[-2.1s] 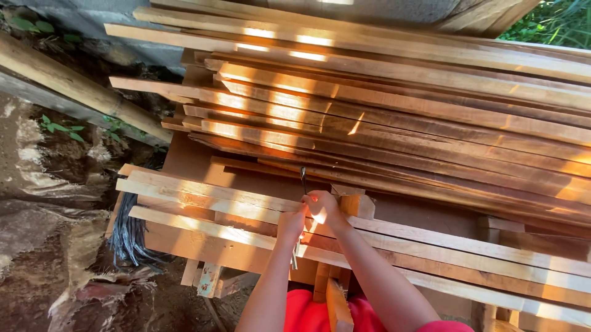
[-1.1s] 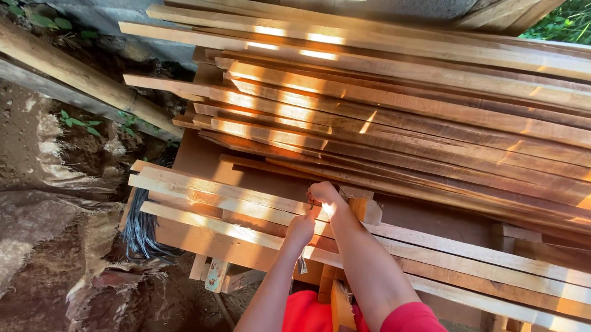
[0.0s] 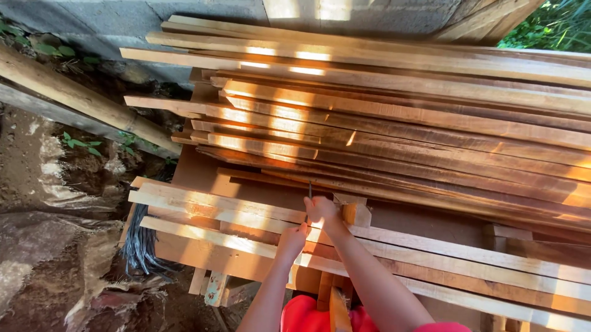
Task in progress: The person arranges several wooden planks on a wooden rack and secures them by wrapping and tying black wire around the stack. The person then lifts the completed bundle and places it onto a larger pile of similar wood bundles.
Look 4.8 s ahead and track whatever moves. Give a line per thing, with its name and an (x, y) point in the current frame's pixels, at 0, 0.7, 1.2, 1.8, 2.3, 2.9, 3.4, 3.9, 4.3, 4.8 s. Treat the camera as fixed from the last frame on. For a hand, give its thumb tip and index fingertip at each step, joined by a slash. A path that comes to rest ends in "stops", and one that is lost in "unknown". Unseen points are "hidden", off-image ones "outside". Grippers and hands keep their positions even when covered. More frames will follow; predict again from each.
black tie strip: (307, 214) (306, 220) (302, 202) (302, 194) (308, 196) (305, 200) (307, 214) (308, 211) (307, 209) (306, 214)
left hand: (305, 226)/(307, 242) (278, 204)/(287, 218) (290, 163)/(297, 172) (296, 206)/(289, 193) (306, 205)/(301, 206) (304, 205)/(301, 205) (305, 206)/(304, 207) (308, 209)/(303, 210) (306, 202)/(307, 207) (301, 185)/(301, 191)
right hand: (306, 199)/(311, 211) (301, 200)/(299, 206) (300, 194)/(299, 203) (302, 198)/(300, 205) (304, 196)/(303, 203) (309, 206)/(302, 204) (300, 211)/(309, 215) (312, 206)/(313, 209) (310, 205)/(314, 207) (314, 226)/(319, 230)

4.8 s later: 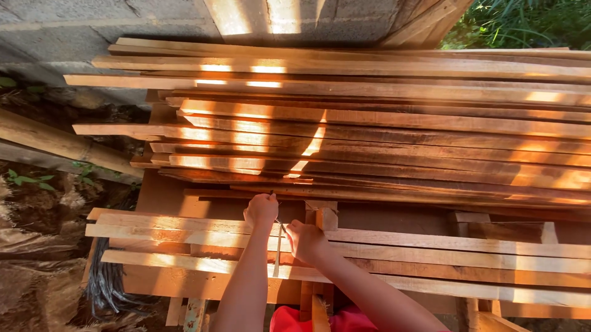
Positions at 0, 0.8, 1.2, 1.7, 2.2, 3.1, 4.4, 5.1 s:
black tie strip: (280, 224) (283, 224) (281, 223) (281, 210) (279, 208) (265, 228) stops
left hand: (273, 195)/(274, 201) (272, 192)/(275, 198) (276, 193)/(273, 198) (286, 219)/(283, 221) (283, 220)/(282, 221) (283, 255)/(263, 230) (117, 265)/(113, 260) (108, 278)/(114, 272)
right hand: (288, 236)/(293, 240) (292, 242)/(296, 245) (277, 218)/(282, 210) (278, 200)/(276, 206) (273, 203)/(274, 198) (288, 274)/(288, 225) (106, 275)/(112, 267) (128, 264)/(127, 263)

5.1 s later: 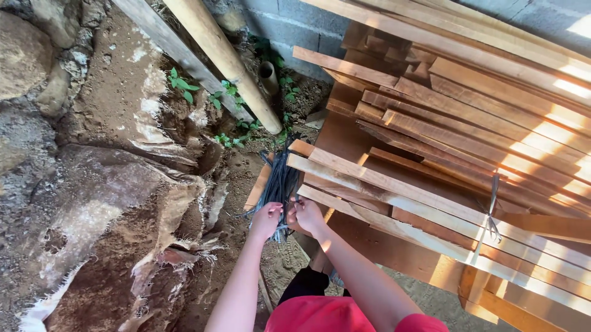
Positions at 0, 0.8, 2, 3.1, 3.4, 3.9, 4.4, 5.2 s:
black tie strip: hidden (298, 209) (524, 244) outside outside outside outside outside
left hand: (279, 211)/(282, 207) (280, 213)/(276, 211) (552, 274)/(555, 264) outside outside outside outside outside
right hand: (296, 204)/(291, 202) (304, 225)/(299, 228) (540, 283)/(534, 270) outside outside outside outside outside

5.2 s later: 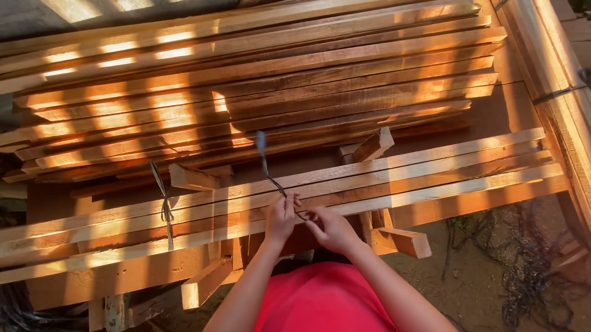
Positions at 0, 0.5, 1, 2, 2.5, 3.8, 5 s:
black tie strip: (280, 188) (279, 227) (294, 203) (314, 169) (309, 178) (318, 177) (324, 175)
left hand: (289, 192)/(301, 199) (312, 258)/(302, 260) (295, 209)/(296, 206) (323, 183)/(310, 187) (315, 169)/(312, 168) (316, 178)/(315, 170) (318, 186)/(320, 166)
right hand: (307, 223)/(306, 213) (290, 229)/(285, 228) (316, 224)/(315, 230) (327, 221)/(321, 220) (327, 231)/(320, 235) (336, 239)/(341, 248) (324, 114)/(310, 141)

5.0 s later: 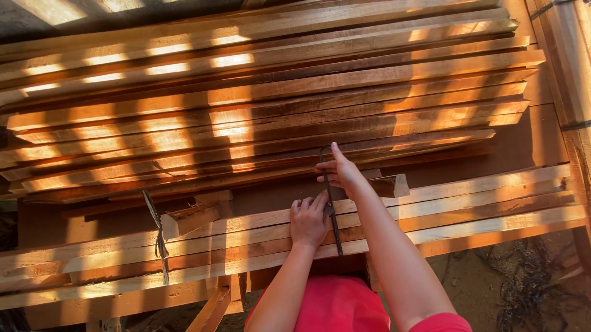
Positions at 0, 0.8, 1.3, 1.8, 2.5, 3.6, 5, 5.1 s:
black tie strip: (331, 205) (319, 197) (323, 190) (317, 188) (320, 192) (325, 203) (324, 209) (324, 211)
left hand: (324, 214)/(327, 193) (325, 199)/(321, 207) (322, 186)/(322, 184) (311, 177)/(309, 182) (322, 191)/(324, 189) (323, 197)/(320, 196) (311, 175)/(318, 191) (311, 173)/(319, 190)
right hand: (333, 142)/(317, 165) (321, 204)/(322, 201) (325, 195)/(324, 192) (320, 192)/(321, 201) (327, 184)/(327, 192) (332, 207)/(326, 206) (327, 226)/(329, 229) (327, 226)/(328, 229)

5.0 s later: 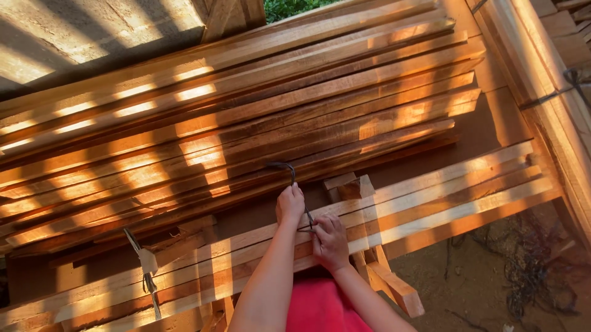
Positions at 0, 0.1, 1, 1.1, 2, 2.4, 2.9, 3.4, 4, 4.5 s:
black tie strip: (307, 216) (308, 217) (311, 228) (311, 228) (315, 219) (313, 210) (308, 212) (310, 219) stops
left hand: (292, 184)/(301, 198) (291, 182)/(301, 197) (294, 184)/(298, 200) (295, 184)/(299, 199) (315, 202)/(315, 209) (310, 196)/(315, 205) (306, 194)/(310, 198) (307, 201)/(313, 205) (305, 199)/(311, 201) (305, 198)/(312, 200)

